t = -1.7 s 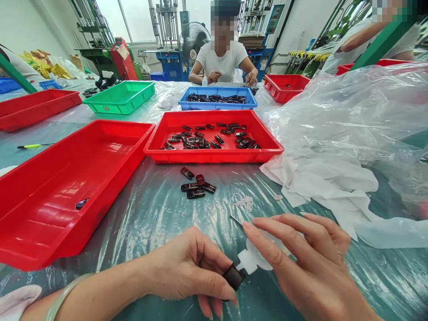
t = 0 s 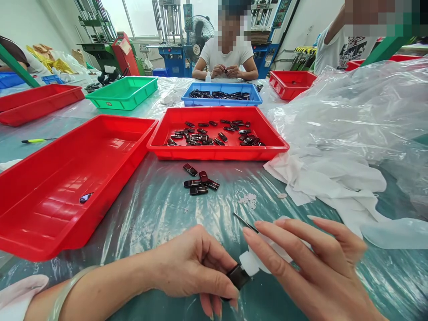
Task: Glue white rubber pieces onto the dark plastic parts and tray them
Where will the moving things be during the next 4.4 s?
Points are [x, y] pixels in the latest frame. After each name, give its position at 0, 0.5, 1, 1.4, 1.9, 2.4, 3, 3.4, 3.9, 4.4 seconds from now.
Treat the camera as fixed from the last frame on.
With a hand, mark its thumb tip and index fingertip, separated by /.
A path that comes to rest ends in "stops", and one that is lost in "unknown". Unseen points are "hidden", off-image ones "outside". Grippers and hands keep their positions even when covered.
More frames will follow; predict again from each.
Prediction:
dark plastic part: [238, 277] [238, 279] [237, 278] [237, 279] [238, 282] [238, 279] [236, 277] [232, 268] [229, 256] [229, 250]
white translucent glue bottle: [265, 256] [265, 258] [267, 260] [263, 257] [265, 261] [267, 259] [273, 251] [322, 196] [319, 195] [309, 196]
left hand: [244, 296]/[245, 303] [244, 297]/[246, 305] [241, 295]/[244, 301] [241, 299]/[241, 307] [241, 299]/[245, 306] [242, 298]/[244, 304] [242, 302]/[249, 292] [239, 290]/[245, 279] [238, 274]/[239, 271] [240, 263]/[236, 266]
right hand: [283, 267]/[247, 238] [275, 254]/[247, 238] [283, 261]/[248, 241] [279, 264]/[248, 240] [273, 250]/[246, 241] [280, 254]/[248, 239] [281, 234]/[258, 224] [295, 199]/[301, 186] [297, 190]/[314, 173] [290, 206]/[274, 192]

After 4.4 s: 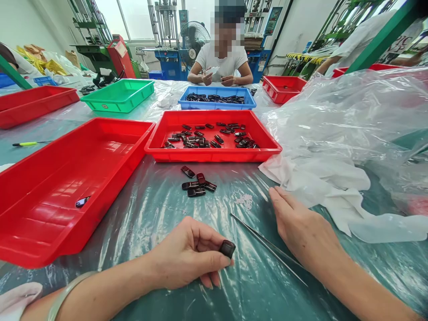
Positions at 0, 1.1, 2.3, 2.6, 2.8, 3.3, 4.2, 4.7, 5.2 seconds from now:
dark plastic part: [227, 250] [229, 261] [224, 260] [224, 259] [225, 259] [226, 260] [229, 266] stops
small white rubber piece: hidden [240, 258] [229, 257] [228, 255] [233, 257] [234, 258] [239, 266] stops
left hand: [237, 262]/[234, 265] [235, 276]/[250, 269] [233, 274]/[246, 276] [233, 272]/[243, 279] [235, 274]/[240, 278] [234, 272]/[239, 276] [233, 276]/[243, 289] [233, 276]/[232, 294] [233, 275]/[223, 291]
right hand: [284, 205]/[269, 192] [247, 260]/[242, 267] [246, 271]/[226, 262] [245, 268]/[225, 263] [256, 231]/[246, 227] [252, 206]/[251, 213] [238, 255]/[252, 275] [235, 260]/[252, 276] [234, 260]/[249, 276]

